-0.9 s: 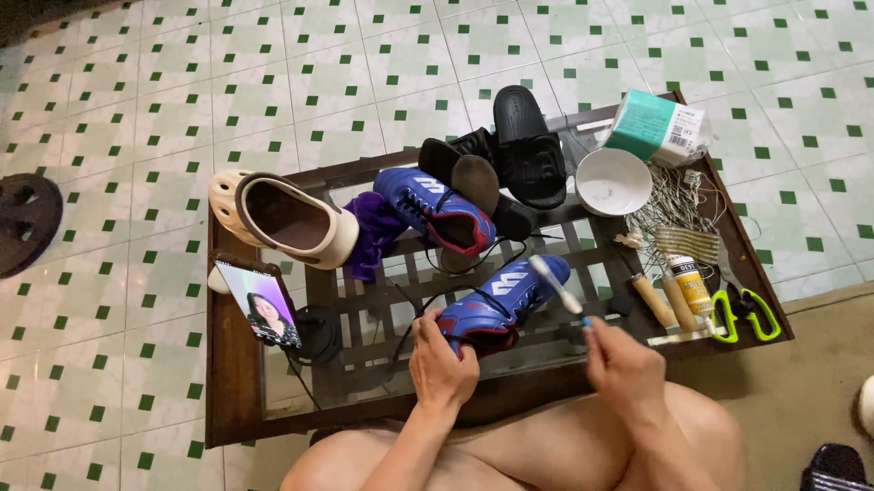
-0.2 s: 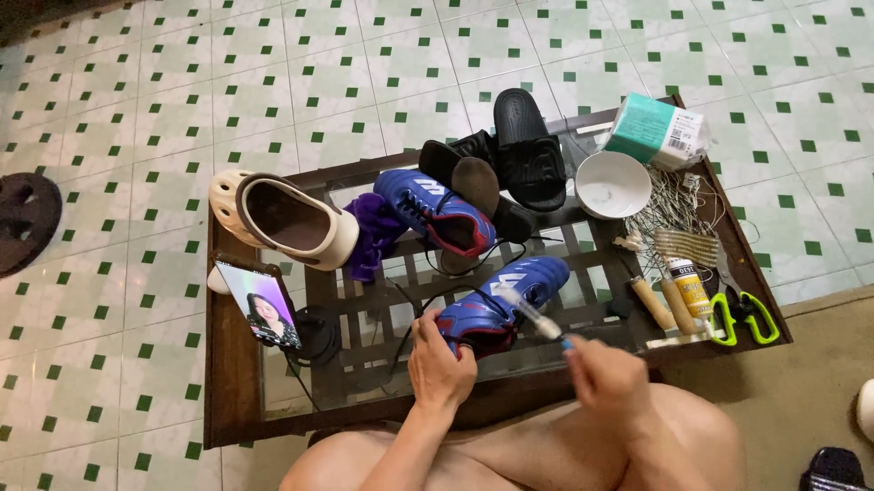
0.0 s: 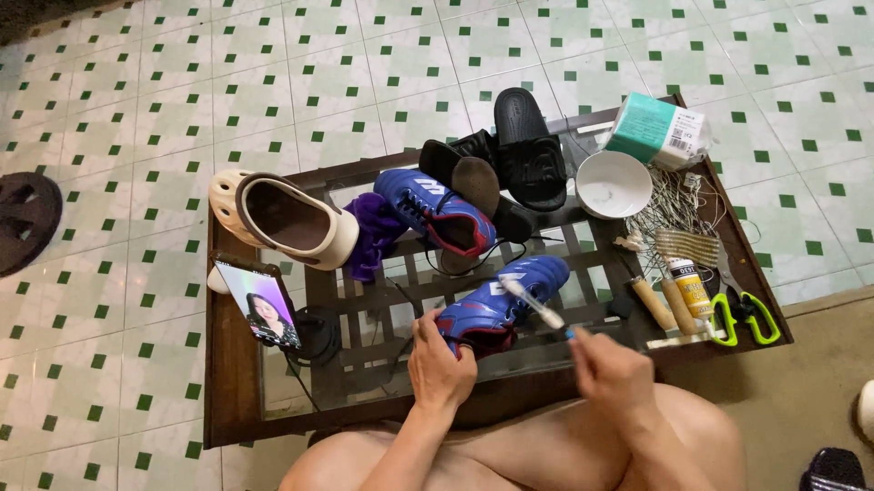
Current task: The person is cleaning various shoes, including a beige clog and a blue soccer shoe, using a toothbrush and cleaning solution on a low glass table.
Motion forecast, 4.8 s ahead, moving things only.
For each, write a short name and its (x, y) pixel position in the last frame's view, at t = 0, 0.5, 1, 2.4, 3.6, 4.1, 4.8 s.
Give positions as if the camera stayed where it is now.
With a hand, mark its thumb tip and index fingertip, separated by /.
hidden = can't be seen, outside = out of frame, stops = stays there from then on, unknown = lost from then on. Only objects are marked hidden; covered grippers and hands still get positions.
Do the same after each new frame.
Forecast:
white and blue toothbrush: (545, 312) (566, 301) (614, 275) (583, 279) (550, 344) (535, 349) (544, 327)
left hand: (460, 346)/(439, 312) (458, 346)/(438, 311) (463, 359)/(434, 316) (395, 331)/(385, 320) (480, 372)/(463, 350) (483, 372)/(442, 332) (483, 370)/(443, 339)
right hand: (575, 346)/(570, 332) (593, 338)/(589, 331) (627, 319)/(620, 310) (606, 315)/(595, 311) (583, 376)/(576, 360) (582, 366)/(571, 361) (585, 357)/(574, 351)

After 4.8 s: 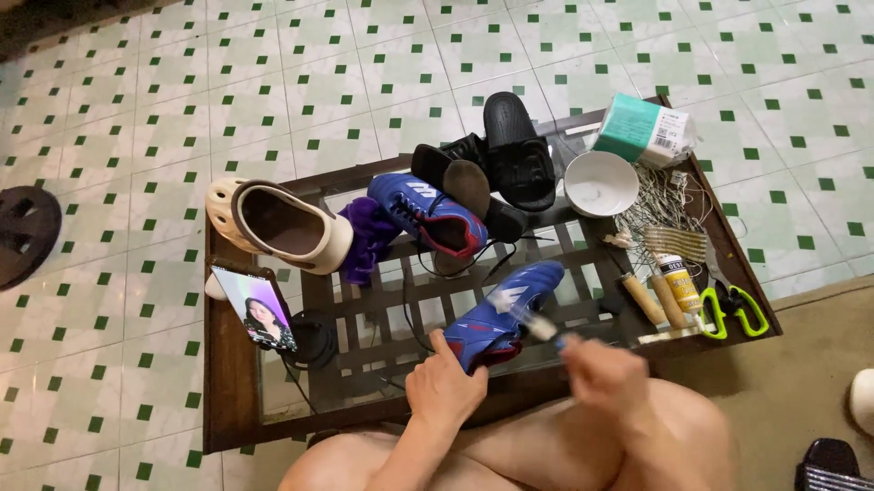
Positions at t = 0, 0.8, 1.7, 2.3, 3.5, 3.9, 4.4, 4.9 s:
white and blue toothbrush: (538, 325) (541, 326) (553, 306) (562, 300) (541, 303) (512, 325) (528, 323) (575, 299)
left hand: (478, 369)/(438, 339) (461, 349)/(434, 328) stops
right hand: (579, 353)/(568, 347) (586, 357)/(573, 338) (583, 344)/(575, 328) (587, 337)/(580, 323) (569, 336)/(563, 330) (547, 350)/(546, 340) (560, 355)/(557, 340) (590, 340)/(588, 328)

